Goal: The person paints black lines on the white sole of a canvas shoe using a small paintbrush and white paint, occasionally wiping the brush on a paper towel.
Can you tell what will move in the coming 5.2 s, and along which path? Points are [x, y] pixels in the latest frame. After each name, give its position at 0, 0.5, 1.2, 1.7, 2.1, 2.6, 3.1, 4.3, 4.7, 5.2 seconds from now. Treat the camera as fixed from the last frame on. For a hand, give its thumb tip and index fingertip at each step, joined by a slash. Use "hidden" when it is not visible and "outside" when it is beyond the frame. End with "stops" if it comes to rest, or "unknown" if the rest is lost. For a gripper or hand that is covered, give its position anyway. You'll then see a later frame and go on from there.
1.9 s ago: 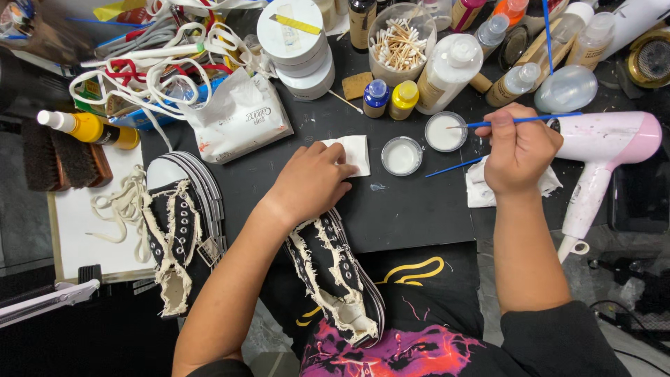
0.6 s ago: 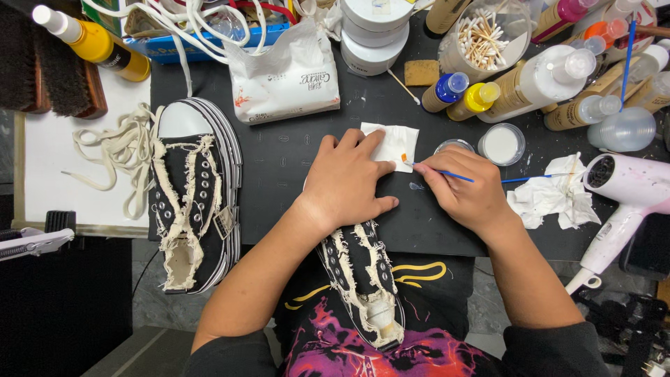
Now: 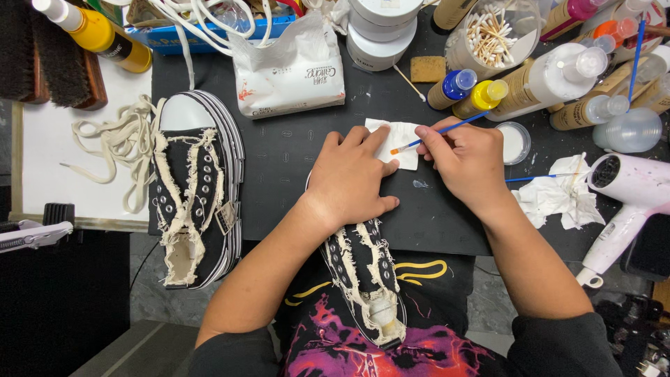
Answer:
blue flat-tipped paintbrush: [440, 132] [456, 131] [448, 127] [473, 135] [448, 139] [440, 145] [533, 128] [541, 165] [522, 165] [536, 164]
black frayed canvas shoe with pinkish striped sole: [359, 260] [359, 260] [359, 260] [359, 260] [359, 260] [359, 260] [359, 260] [353, 255] [349, 261] [343, 250]
folded white paper towel: [392, 143] [392, 143] [392, 143] [392, 143] [392, 143] [392, 143] [391, 145] [392, 125] stops
left hand: [392, 207]/[390, 170] [394, 205]/[390, 167] [396, 204]/[391, 168] [396, 202]/[392, 168] [396, 203]/[392, 168] [394, 205]/[393, 167] [371, 121]/[384, 115] [337, 190]/[322, 153] [329, 220]/[328, 154] [314, 228]/[324, 157]
right hand: [423, 130]/[422, 137] [438, 125]/[442, 135] [431, 120]/[434, 128] [455, 127]/[448, 124] [431, 135]/[424, 135] [427, 142]/[426, 147] [525, 113]/[506, 117] [522, 150]/[512, 153] [500, 149]/[498, 158] [521, 148]/[513, 158]

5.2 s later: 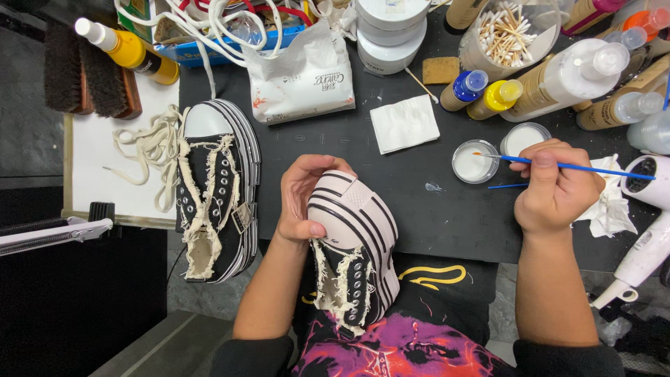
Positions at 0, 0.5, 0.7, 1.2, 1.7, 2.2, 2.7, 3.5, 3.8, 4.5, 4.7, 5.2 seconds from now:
blue flat-tipped paintbrush: [562, 165] [570, 166] [578, 225] [478, 376] outside outside outside [519, 165] [516, 168] [523, 162] [531, 160] [531, 160]
black frayed canvas shoe with pinkish striped sole: [353, 251] [341, 247] [352, 256] [363, 274] [361, 270] [355, 266] [351, 266] [365, 246] [360, 244] [365, 245] [369, 244] [376, 235]
left hand: [323, 229]/[333, 159] [302, 203]/[319, 148] [307, 201]/[329, 148] [330, 220]/[361, 164] [337, 207]/[357, 159] [335, 197]/[355, 153] [326, 185]/[351, 156] [343, 162]/[353, 142] [341, 163]/[355, 144] [334, 163]/[344, 145] [334, 158]/[341, 139] [344, 146]/[352, 132]
right hand: [545, 147]/[537, 158] [555, 151]/[544, 160] [554, 201]/[555, 187] outside/[498, 368] [482, 369]/outside [471, 368]/outside outside [496, 156]/[499, 162] [491, 160]/[495, 167] [501, 149]/[502, 158] stops

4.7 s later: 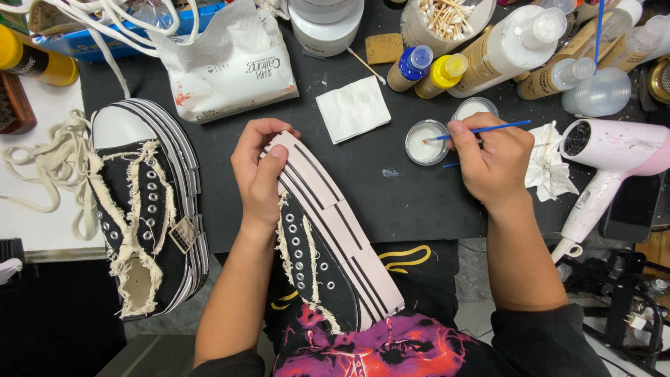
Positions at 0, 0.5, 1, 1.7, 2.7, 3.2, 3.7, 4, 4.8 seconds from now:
blue flat-tipped paintbrush: [477, 131] [478, 130] [462, 137] [465, 138] [511, 131] [506, 132] [528, 150] [457, 227] [434, 227]
black frayed canvas shoe with pinkish striped sole: [330, 237] [336, 227] [329, 226] [329, 226] [328, 221] [327, 220] [326, 219] [324, 216] [321, 214]
left hand: [281, 150]/[287, 128] [289, 135]/[297, 118] [293, 172]/[270, 113] [288, 171]/[261, 115] [302, 178]/[278, 109] stops
right hand: [453, 122]/[454, 131] [449, 120]/[453, 127] [437, 132]/[446, 139] [443, 130]/[447, 140] [494, 115]/[485, 128] [495, 121]/[483, 133] [524, 142]/[504, 149] [454, 229]/[441, 211] [425, 228]/[415, 210]

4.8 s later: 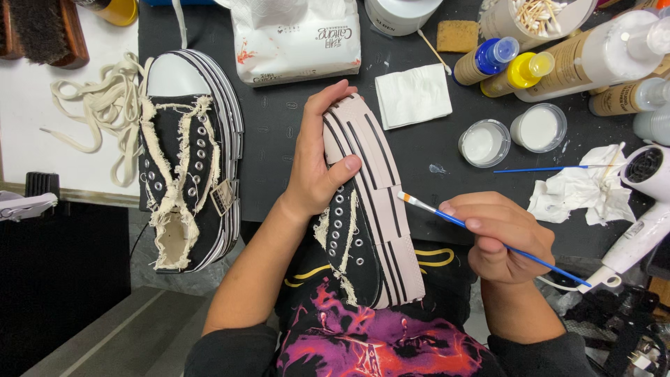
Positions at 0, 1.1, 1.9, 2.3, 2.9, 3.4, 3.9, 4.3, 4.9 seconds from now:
blue flat-tipped paintbrush: [492, 239] [492, 235] [494, 243] [504, 265] [507, 265] [505, 266] [492, 247] [490, 249] [491, 263]
right hand: [484, 239]/[471, 217] [482, 232]/[467, 213] [474, 242]/[464, 221] [482, 264]/[467, 245] [486, 261]/[472, 244] [482, 261]/[471, 243] [475, 244]/[467, 222] [467, 241]/[461, 225] [459, 259]/[454, 234]

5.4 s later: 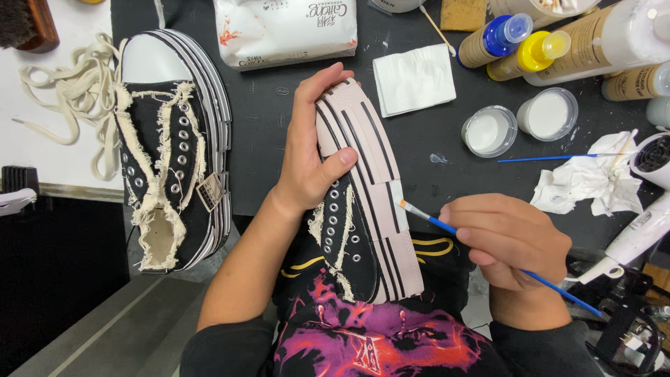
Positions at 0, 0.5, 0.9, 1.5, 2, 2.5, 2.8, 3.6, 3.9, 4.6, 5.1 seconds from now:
blue flat-tipped paintbrush: [498, 259] [503, 268] [504, 279] [527, 241] [509, 192] [504, 204] [519, 211] [510, 197] [522, 201] [494, 235] [500, 223]
right hand: [467, 257]/[461, 229] [469, 263]/[465, 241] [468, 273]/[464, 247] [504, 238]/[482, 228] [484, 192]/[467, 197] [467, 198]/[461, 207] [474, 203]/[471, 214] [465, 186]/[462, 193] [500, 192]/[484, 187] [487, 239]/[471, 210] [503, 226]/[474, 199]

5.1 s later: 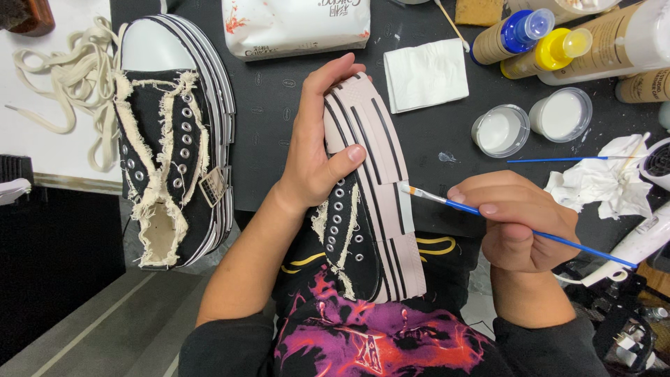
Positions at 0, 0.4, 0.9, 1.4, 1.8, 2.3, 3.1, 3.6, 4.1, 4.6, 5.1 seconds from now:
blue flat-tipped paintbrush: [515, 225] [517, 222] [517, 225] [515, 244] [519, 253] [520, 236] [516, 236] [516, 215] [504, 198] stops
right hand: [519, 229]/[487, 200] [519, 223]/[488, 198] [505, 223]/[475, 202] [493, 240]/[471, 223] [491, 252]/[472, 237] [492, 234]/[469, 217] [513, 242]/[486, 213] [519, 219]/[492, 206] [510, 193]/[482, 187] [512, 198]/[480, 191] [507, 197]/[476, 189]

